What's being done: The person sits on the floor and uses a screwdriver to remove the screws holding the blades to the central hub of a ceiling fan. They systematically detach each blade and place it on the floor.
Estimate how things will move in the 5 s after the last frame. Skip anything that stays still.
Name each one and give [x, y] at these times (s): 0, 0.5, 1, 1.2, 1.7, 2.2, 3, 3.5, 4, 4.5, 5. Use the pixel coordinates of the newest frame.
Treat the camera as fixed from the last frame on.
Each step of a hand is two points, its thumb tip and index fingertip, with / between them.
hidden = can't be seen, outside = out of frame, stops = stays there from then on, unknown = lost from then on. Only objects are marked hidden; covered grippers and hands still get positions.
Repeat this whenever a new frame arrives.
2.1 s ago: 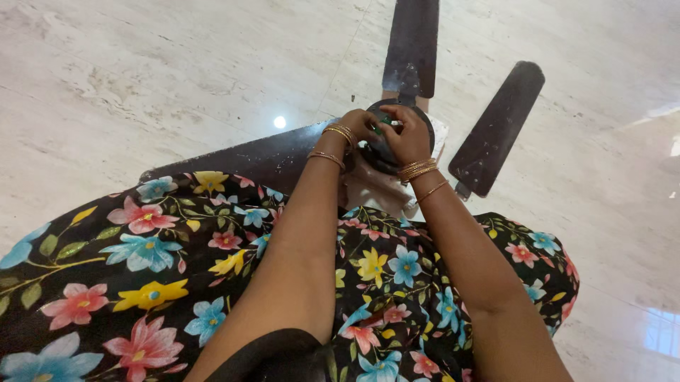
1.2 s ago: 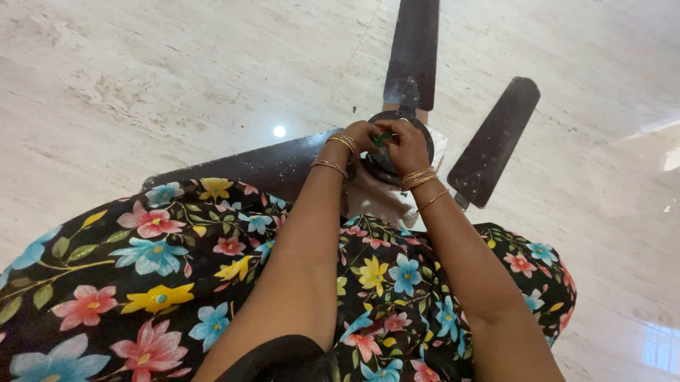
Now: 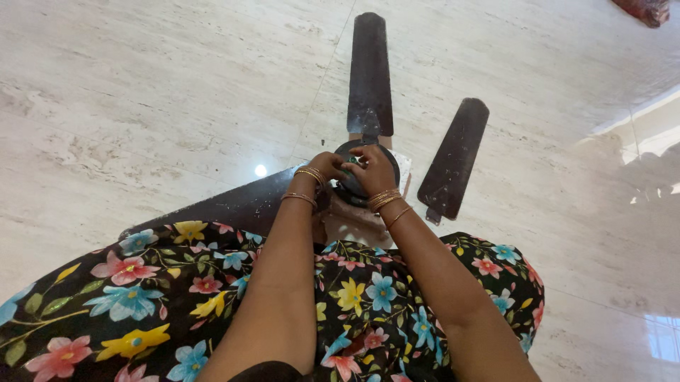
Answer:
green-handled screwdriver: [352, 161] [350, 162] [350, 161] [348, 169] [347, 170] [342, 163] [337, 157] [359, 149] [416, 139] [423, 153] [412, 150]
left hand: [345, 180]/[342, 170] [347, 180]/[346, 168] [346, 181]/[343, 170] [346, 180]/[346, 167] [343, 182]/[342, 170] [339, 180]/[339, 171] [332, 184]/[329, 175] [330, 185]/[324, 179] [350, 196]/[342, 192] [367, 211]/[368, 206] [373, 207]/[378, 204]
right hand: [346, 166]/[354, 154] [344, 166]/[349, 153] [347, 166]/[346, 153] [353, 163]/[354, 156] [350, 163]/[351, 155] [344, 163]/[348, 153] [346, 158]/[343, 143] [364, 145]/[364, 130] [426, 135]/[433, 121] [444, 150]/[450, 136] [432, 146]/[436, 132]

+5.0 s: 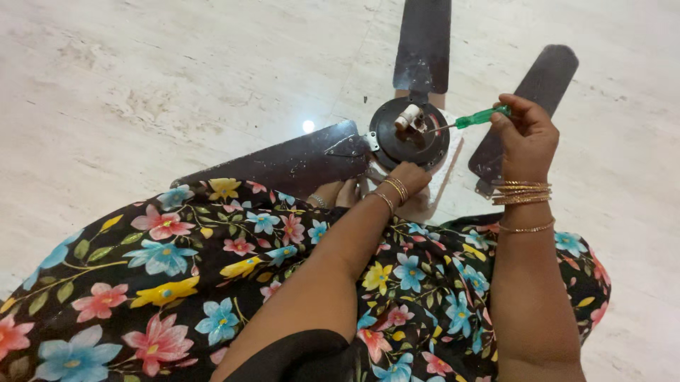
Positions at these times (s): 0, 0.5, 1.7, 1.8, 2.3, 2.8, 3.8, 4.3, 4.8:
green-handled screwdriver: [470, 120] [468, 128] [484, 114] [481, 119] [477, 118] [472, 129] [472, 135] stops
left hand: [419, 181]/[424, 177] [371, 116]/[364, 119] [371, 128]/[371, 123] [360, 121]/[360, 115] [394, 203]/[391, 196] [361, 202]/[355, 186] [363, 191]/[360, 182] [360, 192]/[357, 190] [362, 199]/[355, 192]
right hand: [494, 116]/[502, 100] [492, 120]/[495, 106] [512, 102]/[518, 95] [508, 106]/[514, 100] [502, 106]/[508, 100] [493, 115]/[497, 109] [490, 121]/[495, 114] stops

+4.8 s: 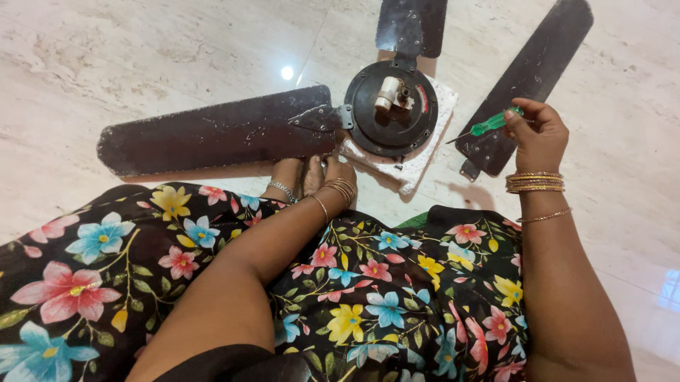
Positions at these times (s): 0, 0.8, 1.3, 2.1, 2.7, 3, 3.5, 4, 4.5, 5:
green-handled screwdriver: [484, 126] [482, 130] [499, 127] [439, 104] [439, 26] [363, 28] [400, 82] [405, 110] [378, 110] [379, 114]
dark ceiling fan with two blades: [390, 108] [390, 108] [390, 108] [416, 94] [431, 130] [432, 122] [403, 121] [404, 122] [391, 112] [391, 114]
left hand: [349, 184]/[341, 175] [407, 173]/[409, 170] [431, 87]/[438, 70] [337, 103]/[325, 86] [342, 153]/[335, 140] [319, 146]/[313, 134] [336, 123]/[336, 109] [322, 128]/[316, 90] [324, 167]/[334, 98] [332, 122]/[336, 90]
right hand: [509, 112]/[515, 103] [504, 116]/[510, 106] [522, 109]/[527, 102] [467, 80]/[465, 79] [419, 19]/[425, 9] [345, 31]/[354, 15] [390, 66]/[395, 45] [409, 94]/[411, 80] [383, 87]/[385, 76] [383, 94]/[385, 81]

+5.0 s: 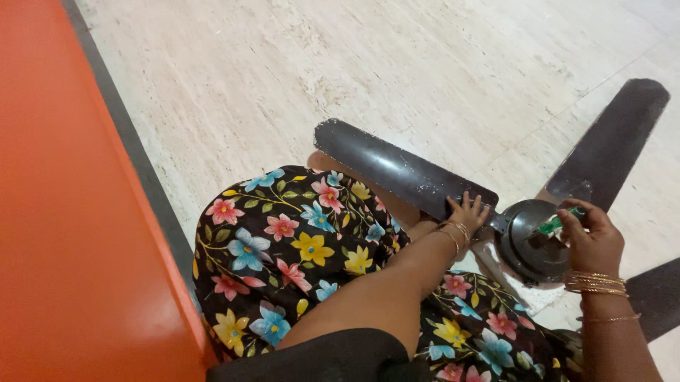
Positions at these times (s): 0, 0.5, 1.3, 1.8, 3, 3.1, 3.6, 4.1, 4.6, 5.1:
green-handled screwdriver: [551, 225] [558, 224] [541, 223] [538, 228] [544, 223] [543, 223] [546, 230] [519, 218] [518, 210] [515, 210]
dark ceiling fan with two blades: [537, 241] [538, 238] [546, 248] hidden [558, 250] stops
left hand: [475, 226]/[491, 206] [474, 232]/[488, 210] [478, 270]/[492, 220] unknown
right hand: [563, 212]/[566, 205] [568, 212]/[573, 203] [544, 218]/[552, 210] [543, 224]/[550, 219] [536, 222]/[544, 216] [536, 223]/[544, 215] [539, 228]/[549, 222] [522, 216]/[531, 199] [516, 219]/[532, 203] [518, 218]/[525, 213]

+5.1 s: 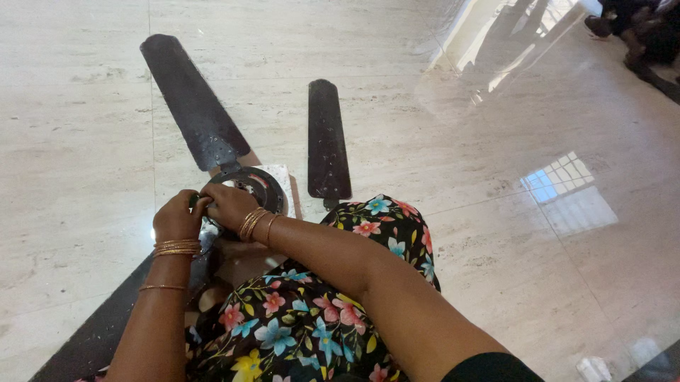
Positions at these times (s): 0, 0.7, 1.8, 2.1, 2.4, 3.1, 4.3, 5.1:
green-handled screwdriver: [195, 203] [192, 203] [200, 202] [205, 203] [201, 199] [198, 195] [205, 198] [215, 195]
left hand: [208, 198]/[195, 196] [199, 196]/[186, 202] [212, 198]/[207, 195] [221, 197]/[203, 198] [215, 194]/[194, 201] [211, 189]/[193, 202] [209, 202]/[210, 191] [222, 197]/[210, 188]
right hand: [204, 207]/[204, 197] [198, 205]/[199, 196] [218, 230]/[214, 223] [225, 226]/[222, 222] [224, 224]/[220, 217] [222, 220]/[217, 213] [213, 205]/[200, 171] [222, 197]/[208, 176]

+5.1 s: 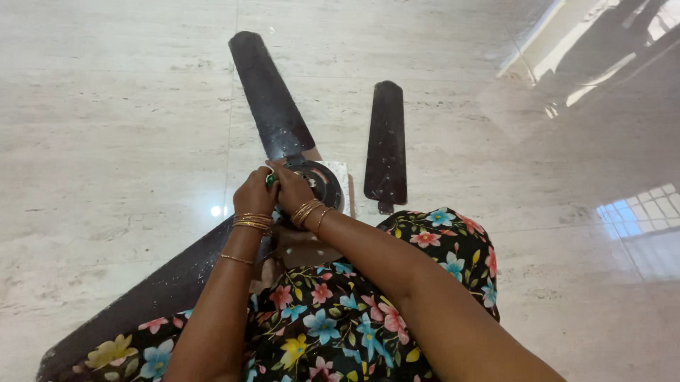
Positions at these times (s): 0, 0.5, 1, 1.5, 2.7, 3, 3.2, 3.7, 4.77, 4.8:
left hand: [278, 182]/[268, 173] [274, 182]/[267, 179] [282, 189]/[265, 188] [280, 187]/[273, 184] [281, 188]/[277, 178] [282, 185]/[271, 176] [281, 187]/[277, 172] [280, 189]/[270, 180] stops
right hand: [277, 183]/[268, 161] [275, 192]/[264, 161] [277, 193]/[271, 182] [279, 186]/[264, 159] [281, 195]/[267, 161] [285, 189]/[265, 158] [284, 191]/[266, 154] [282, 193]/[265, 160] [282, 193]/[270, 163] [281, 193]/[269, 163]

